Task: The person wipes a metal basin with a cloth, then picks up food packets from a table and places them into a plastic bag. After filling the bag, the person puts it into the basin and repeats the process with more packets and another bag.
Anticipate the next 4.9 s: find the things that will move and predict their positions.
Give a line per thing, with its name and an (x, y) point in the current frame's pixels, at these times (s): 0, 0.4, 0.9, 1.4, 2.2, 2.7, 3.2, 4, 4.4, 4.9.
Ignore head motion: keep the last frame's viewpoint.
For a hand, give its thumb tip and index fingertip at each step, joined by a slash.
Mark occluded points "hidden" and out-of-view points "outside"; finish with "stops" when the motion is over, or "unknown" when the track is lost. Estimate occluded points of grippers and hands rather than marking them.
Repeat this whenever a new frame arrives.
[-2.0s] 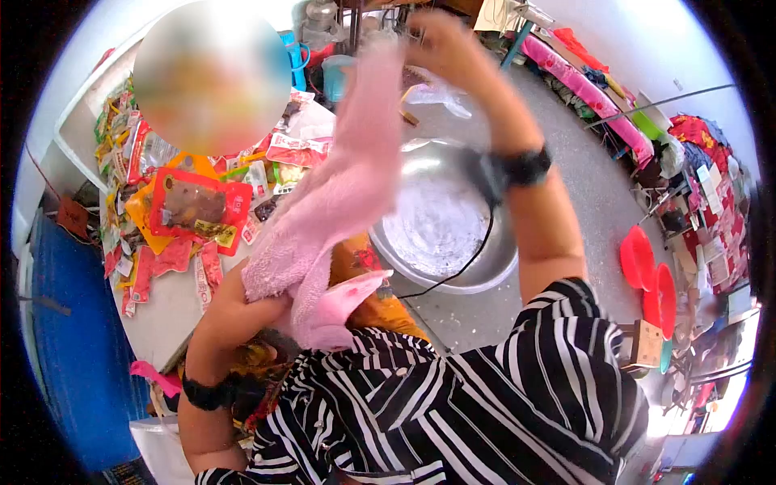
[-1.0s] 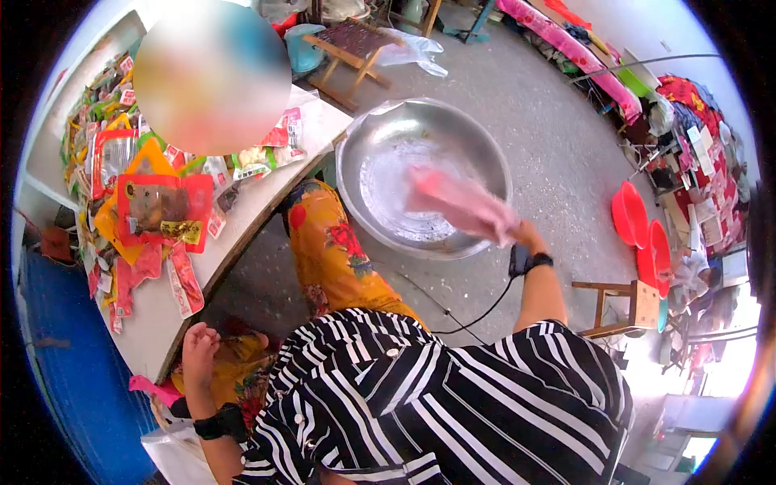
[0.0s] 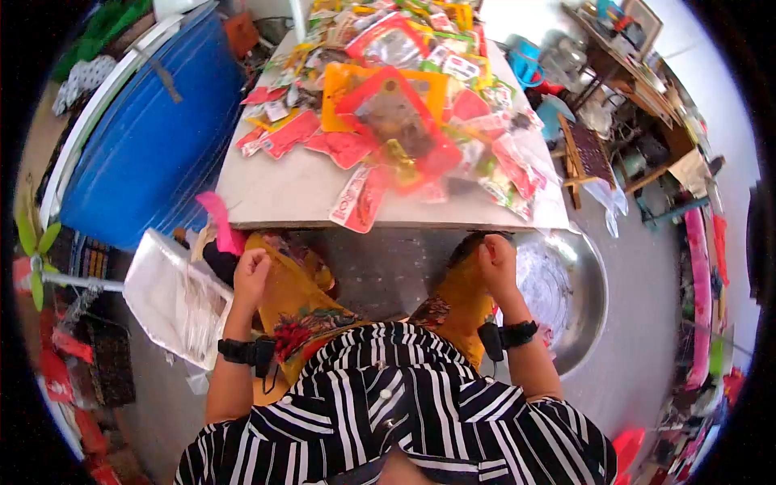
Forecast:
clear plastic zip bag: hidden hidden hidden (185, 307) (168, 258) (287, 198) (293, 200) (294, 201) (306, 192) (303, 187)
small red snack packet: (360, 199) (360, 199) (360, 199) (360, 199) (360, 199) (365, 184) (387, 187) (367, 213) (336, 198) (307, 183)
left hand: (267, 259)/(264, 251) (222, 291)/(212, 283) (187, 304)/(174, 299) (192, 319)/(185, 315) (158, 262)/(157, 259) (309, 201)/(309, 199) (324, 203)/(322, 197) stops
right hand: (484, 248)/(486, 241) (484, 249)/(484, 243) (482, 250)/(483, 248) (485, 250)/(485, 247) (468, 233)/(472, 224) (342, 223)/(345, 200) (409, 187)/(401, 171) (390, 204)/(382, 195) (354, 195)/(344, 190) (345, 189)/(343, 184)

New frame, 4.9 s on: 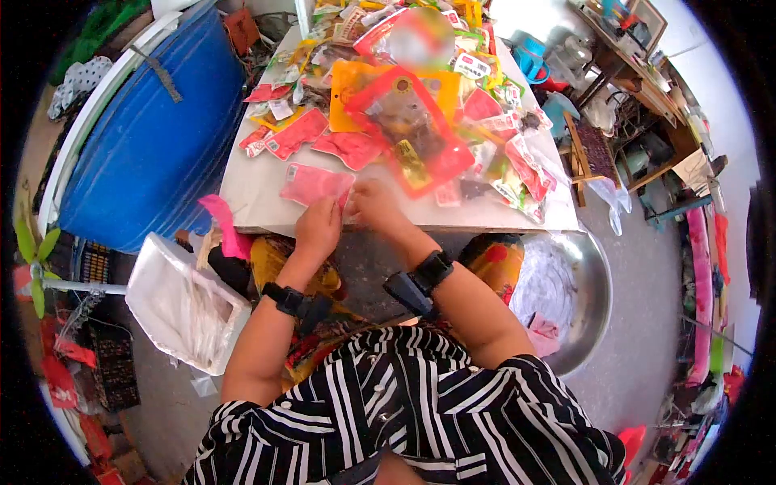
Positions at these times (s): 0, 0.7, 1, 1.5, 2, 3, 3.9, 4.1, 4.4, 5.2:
clear plastic zip bag: (313, 190) (313, 194) (313, 192) (307, 195) (309, 195) (317, 192) (321, 200) (319, 201) (310, 207) (408, 281)
small red snack packet: (315, 186) (316, 187) (317, 186) (312, 188) (311, 186) (324, 180) (326, 184) (329, 188) (318, 196) (408, 269)
small red snack packet: (348, 148) (354, 140) (390, 176) (377, 208) (384, 206) (336, 199) (312, 203) (311, 206) (301, 222) (410, 291)
left hand: (336, 206)/(334, 205) (335, 213)/(332, 214) (333, 203)/(331, 204) (335, 200)/(332, 202) (346, 209)/(338, 208) (354, 198)/(348, 198) (340, 238)/(343, 216) (336, 232)/(341, 213) (286, 197)/(292, 186) (329, 266)/(339, 248)
right hand: (356, 193)/(354, 187) (380, 142)/(381, 136) (421, 183)/(406, 176) (406, 240)/(401, 233) (419, 211)/(418, 199) (359, 212)/(354, 212) (356, 231)/(356, 235) (361, 221)/(359, 220) (376, 210)/(373, 204) (497, 287)/(497, 280)

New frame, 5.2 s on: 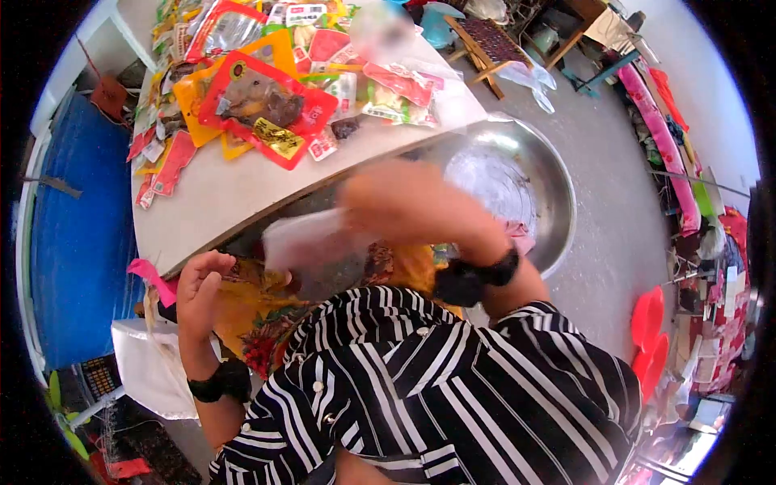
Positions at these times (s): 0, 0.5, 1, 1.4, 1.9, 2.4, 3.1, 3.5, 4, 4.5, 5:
pink cloth: (519, 238) (519, 238) (519, 238) (512, 237) (506, 237) (506, 236) (512, 226) (534, 246) (522, 268) hidden hidden
clear plastic zip bag: (318, 249) (501, 188) (481, 186) (468, 185) (454, 184) (454, 184) (454, 184) (454, 184) (454, 184) hidden hidden
small red snack packet: (313, 236) (501, 186) (481, 184) (467, 183) (452, 182) (452, 182) (452, 182) (452, 182) hidden hidden hidden
small red snack packet: (318, 258) (506, 198) (481, 195) (465, 193) (448, 192) (448, 192) (448, 192) (448, 192) hidden hidden hidden
clear plastic zip bag: hidden hidden hidden hidden hidden hidden hidden hidden hidden (174, 367) (151, 370)
left hand: (215, 276)/(217, 254) (215, 277)/(215, 270) (193, 316)/(192, 310) (186, 359)/(184, 357) (195, 328)/(195, 325) (199, 335)/(204, 340) (192, 349)/(192, 352) (199, 341)/(202, 341) (189, 346)/(189, 343) (184, 387)/(181, 385) (146, 378)/(150, 377)
right hand: (364, 220)/(362, 213) (515, 185)/(518, 189) (487, 183)/(488, 184) (469, 211)/(471, 214) (488, 249)/(490, 247) (473, 249)/(473, 250) (488, 239)/(490, 240) (557, 268)/(558, 270) (552, 264)/(555, 262) (443, 161)/(443, 151) (351, 188)/(347, 178)

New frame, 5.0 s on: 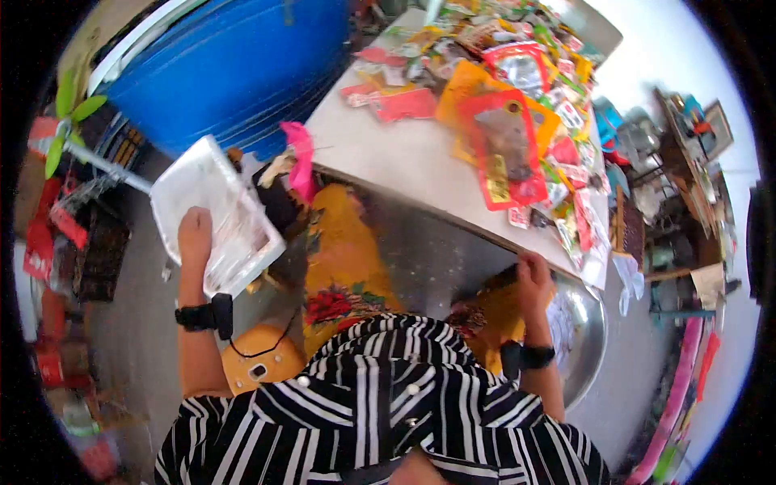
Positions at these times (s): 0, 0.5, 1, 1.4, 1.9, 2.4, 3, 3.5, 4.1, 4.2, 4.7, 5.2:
clear plastic zip bag: (216, 212) (373, 177) (397, 173) (411, 169) (424, 171) (428, 168) (426, 164) (427, 163) (425, 164) (424, 163) (438, 171) (442, 161)
clear packet of dark meat: (531, 218) (531, 218) (531, 218) (531, 218) (531, 218) (531, 218) (516, 234) (476, 209) (463, 213) (467, 216) (474, 203) (442, 154)
left hand: (204, 212)/(205, 216) (405, 200)/(397, 201) (418, 202)/(418, 208) (419, 194)/(421, 199) (417, 183)/(412, 177) (418, 171)/(419, 160) (435, 191)/(433, 186) (437, 191)/(436, 179) (439, 192)/(433, 193) (438, 190)/(432, 193) (447, 195)/(442, 196) (453, 199)/(456, 196)
right hand: (522, 265)/(524, 256) (414, 203)/(407, 200) (426, 201)/(420, 204) (435, 188)/(428, 192) (438, 191)/(433, 191) (449, 195)/(444, 197) (517, 239)/(520, 234) (482, 199)/(481, 197) (460, 194)/(465, 193) (474, 212)/(481, 209) (497, 223)/(493, 220) (462, 196)/(461, 198)

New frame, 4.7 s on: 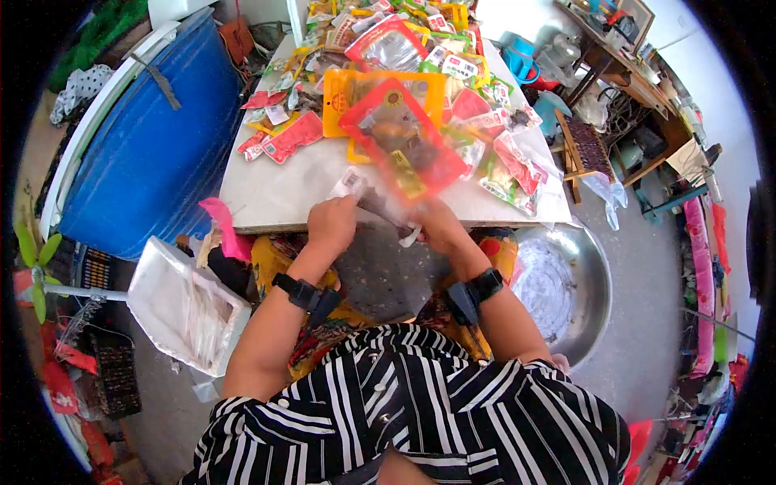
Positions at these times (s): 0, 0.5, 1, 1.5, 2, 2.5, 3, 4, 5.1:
clear plastic zip bag: (327, 192) (327, 181) (329, 183) (329, 183) (329, 183) (329, 183) (329, 184) (327, 193) (349, 218)
clear packet of dark meat: (376, 204) (324, 174) (322, 169) (322, 169) (322, 169) (322, 169) (317, 173) (327, 183) (350, 204)
clear packet of dark meat: hidden (302, 95) (302, 95) (301, 97) (273, 90) (347, 213) (414, 218) (326, 198) (342, 226)
left hand: (350, 207)/(348, 209) (356, 209)/(360, 203) (322, 134)/(318, 125) (296, 100)/(293, 104) (236, 91)/(235, 95) (300, 188)/(305, 190) (346, 225)/(337, 217) (363, 221)/(356, 222) (380, 264)/(377, 255)
right hand: (410, 211)/(408, 208) (368, 201)/(368, 203) (378, 200)/(379, 195) (378, 202)/(379, 195) (379, 197)/(379, 191) (386, 231)/(375, 213) (436, 232)/(427, 224) (366, 217)/(364, 215) (372, 230)/(369, 230)

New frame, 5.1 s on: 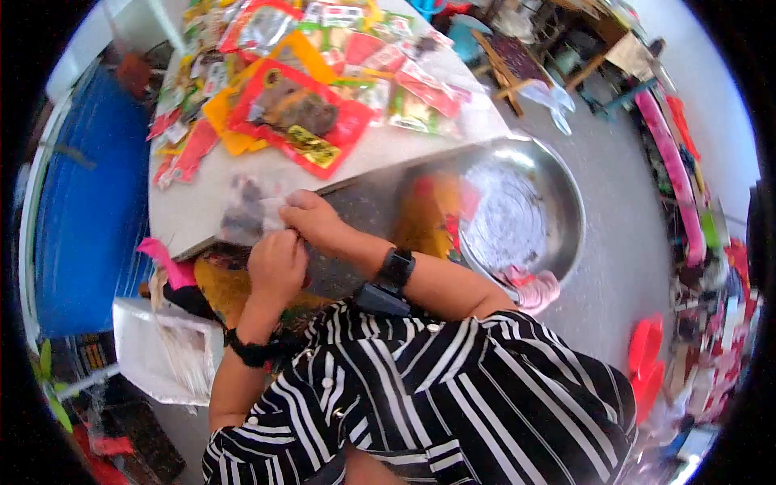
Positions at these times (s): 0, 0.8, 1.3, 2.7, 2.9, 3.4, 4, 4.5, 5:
clear plastic zip bag: (257, 209) (511, 226) (508, 189) hidden hidden hidden hidden hidden hidden
clear packet of dark meat: (255, 194) (513, 224) (510, 182) hidden hidden hidden hidden hidden hidden
clear packet of dark meat: (246, 221) (513, 233) (511, 191) hidden hidden hidden hidden hidden hidden
clear plastic zip bag: hidden hidden hidden (173, 361) (161, 362) (190, 296) (225, 272) (222, 271) (231, 264)
left hand: (300, 244)/(294, 236) (260, 269)/(259, 265) (251, 264)/(252, 261) (167, 364)/(169, 366) (156, 366)/(159, 367) (212, 302)/(213, 310) (240, 271)/(243, 276) (256, 269)/(250, 269) (233, 266)/(238, 265)
right hand: (283, 211)/(283, 212) (521, 215)/(520, 216) (518, 179)/(517, 179) (451, 186)/(453, 180) (440, 187)/(442, 178) (262, 270)/(261, 264) (252, 261)/(257, 270) (253, 254)/(258, 260) (259, 249)/(260, 255)

